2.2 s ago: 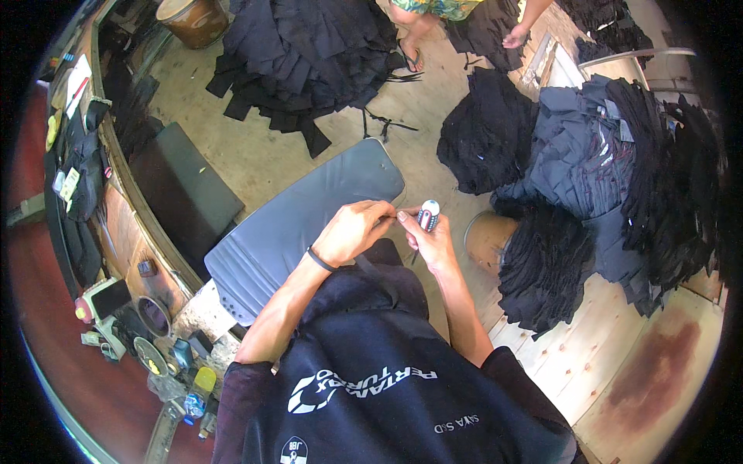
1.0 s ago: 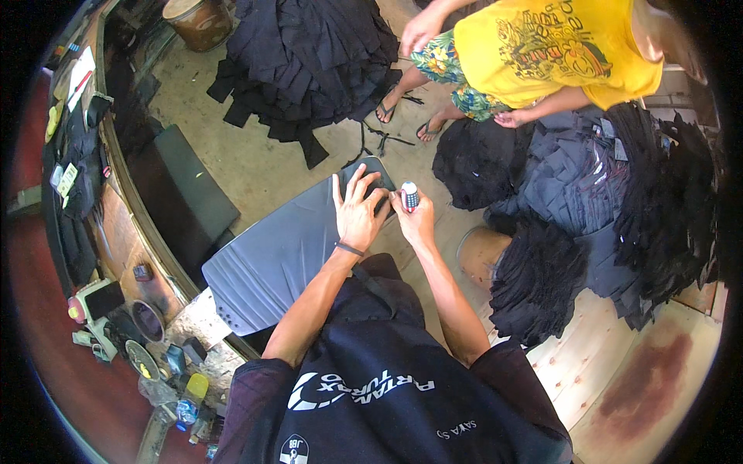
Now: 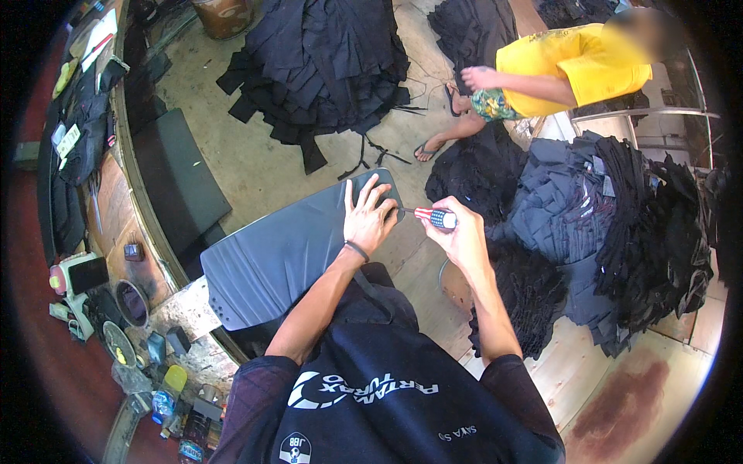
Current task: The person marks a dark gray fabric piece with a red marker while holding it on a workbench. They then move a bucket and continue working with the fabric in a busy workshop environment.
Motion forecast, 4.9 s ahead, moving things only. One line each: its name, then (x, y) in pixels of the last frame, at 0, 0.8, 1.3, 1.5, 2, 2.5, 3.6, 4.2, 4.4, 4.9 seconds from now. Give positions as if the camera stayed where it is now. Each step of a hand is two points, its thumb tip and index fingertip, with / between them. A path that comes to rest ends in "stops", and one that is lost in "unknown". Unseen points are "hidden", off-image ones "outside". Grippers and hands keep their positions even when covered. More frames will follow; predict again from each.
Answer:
screwdriver with red, white and blue handle: (430, 216) (413, 209) stops
right hand: (425, 221)/(434, 211) (415, 206)/(423, 194) (419, 205)/(429, 197) (413, 210)/(423, 198) (408, 210)/(418, 201) (407, 204)/(417, 193) (420, 213)/(426, 204) (421, 211)/(429, 205) (415, 209)/(422, 200) (419, 215)/(427, 206)

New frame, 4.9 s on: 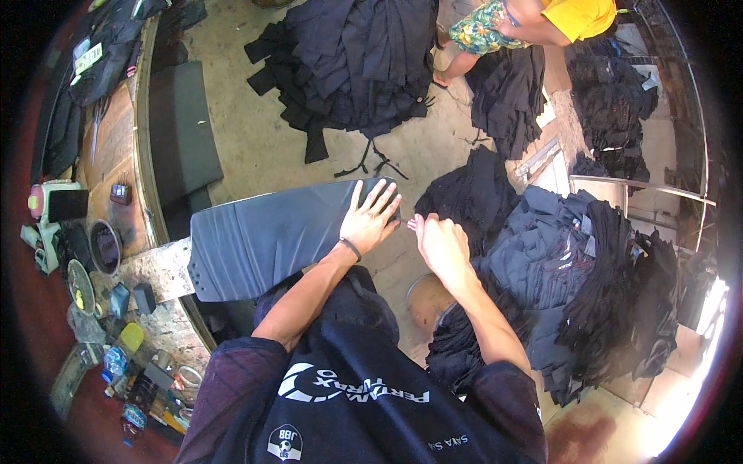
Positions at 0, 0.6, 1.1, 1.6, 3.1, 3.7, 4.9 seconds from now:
screwdriver with red, white and blue handle: (413, 224) (415, 224) (420, 231) (441, 210) (425, 221) (424, 231) (414, 220)
left hand: (398, 223)/(399, 196) (399, 225)/(402, 196) (403, 226)/(406, 196) (384, 245)/(394, 217) (388, 231)/(389, 205) (397, 226)/(396, 201) (400, 224)/(400, 193)
right hand: (419, 231)/(428, 225) (418, 222)/(426, 222) (430, 226)/(439, 233) (424, 211)/(425, 208) (419, 229)/(427, 220) (430, 240)/(426, 226) (417, 227)/(421, 218)

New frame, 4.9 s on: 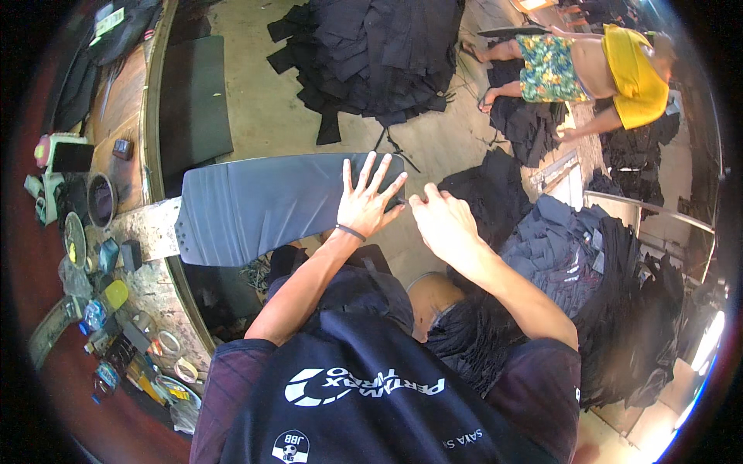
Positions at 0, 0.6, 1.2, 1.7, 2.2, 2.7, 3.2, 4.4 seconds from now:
screwdriver with red, white and blue handle: (416, 202) (400, 122) (141, 137) (133, 98) (197, 181) (210, 189) (213, 191) (219, 142)
left hand: (402, 207)/(405, 175) (260, 229)/(230, 208) (211, 230)/(215, 243) (215, 233)/(223, 244) (214, 236)/(217, 246) (199, 227)/(194, 221) (198, 222)/(195, 220) (198, 219)/(193, 212)
right hand: (418, 210)/(423, 201) (395, 134)/(396, 125) (136, 149)/(148, 141) (132, 108)/(136, 99) (193, 203)/(197, 196) (206, 210)/(209, 207) (209, 209)/(215, 207) (214, 162)/(223, 148)

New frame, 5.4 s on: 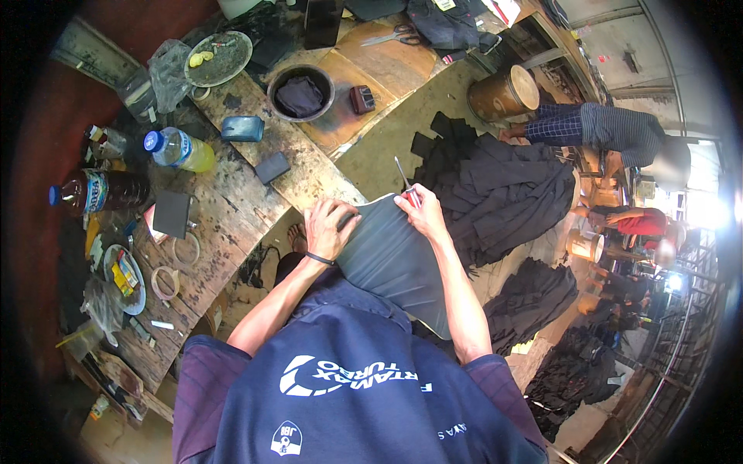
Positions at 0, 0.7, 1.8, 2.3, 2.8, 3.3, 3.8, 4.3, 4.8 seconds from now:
screwdriver with red, white and blue handle: (412, 195) (400, 212) (384, 208) (373, 209) (377, 216) (375, 204) (370, 209) stops
right hand: (394, 197)/(405, 200) (402, 224)/(402, 203) (393, 222)/(383, 206) (378, 220)/(376, 200) (371, 229)/(374, 212) (372, 215)/(375, 201) (373, 212)/(378, 202) (381, 214)/(386, 202) (376, 225)/(382, 208)

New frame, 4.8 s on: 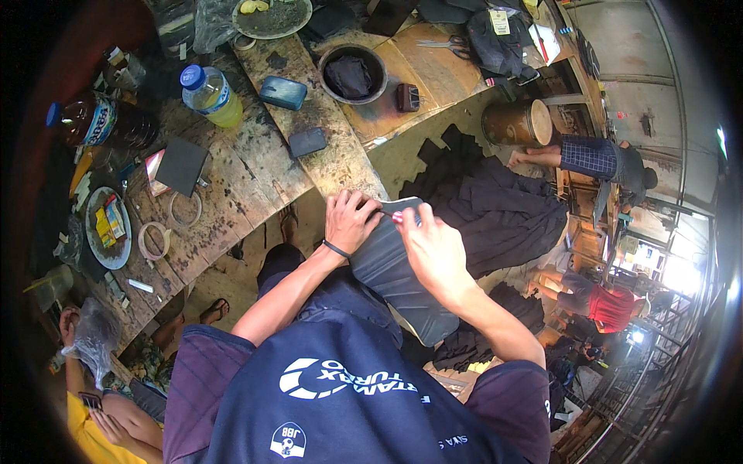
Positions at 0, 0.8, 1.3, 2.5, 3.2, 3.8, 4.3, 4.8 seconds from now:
screwdriver with red, white and blue handle: (399, 217) (400, 226) (401, 224) (404, 220) (469, 254) (446, 365) (446, 364) (439, 358)
right hand: (401, 230)/(410, 215) (404, 230)/(414, 220) (404, 241)/(412, 228) (404, 227)/(416, 219) (474, 261)/(476, 254) (444, 369)/(452, 364) (442, 368)/(450, 363) (435, 365)/(444, 358)

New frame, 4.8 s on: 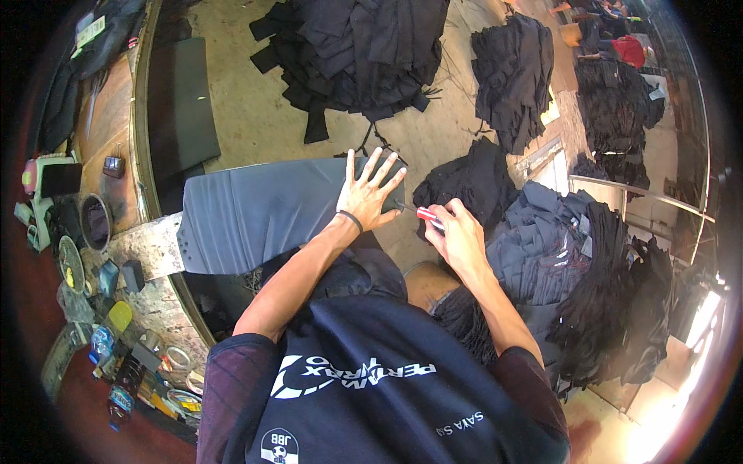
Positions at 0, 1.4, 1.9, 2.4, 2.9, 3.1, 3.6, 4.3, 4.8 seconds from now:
screwdriver with red, white and blue handle: (427, 216) (418, 204) (416, 201) (495, 229) (375, 341) (397, 315) (464, 224) (241, 389) (228, 384)
left hand: (397, 212)/(405, 170) (396, 212)/(403, 170) (394, 213)/(401, 171) (390, 203)/(402, 164) (374, 205)/(371, 196) (373, 205)/(368, 195) (408, 194)/(406, 173) (233, 386)/(243, 382) (219, 391)/(232, 396)
right hand: (432, 227)/(432, 209) (421, 209)/(418, 202) (418, 211)/(426, 203) (493, 239)/(494, 240) (373, 332)/(374, 335) (376, 327)/(376, 331) (462, 234)/(462, 228) (266, 300)/(244, 280) (268, 283)/(260, 259)

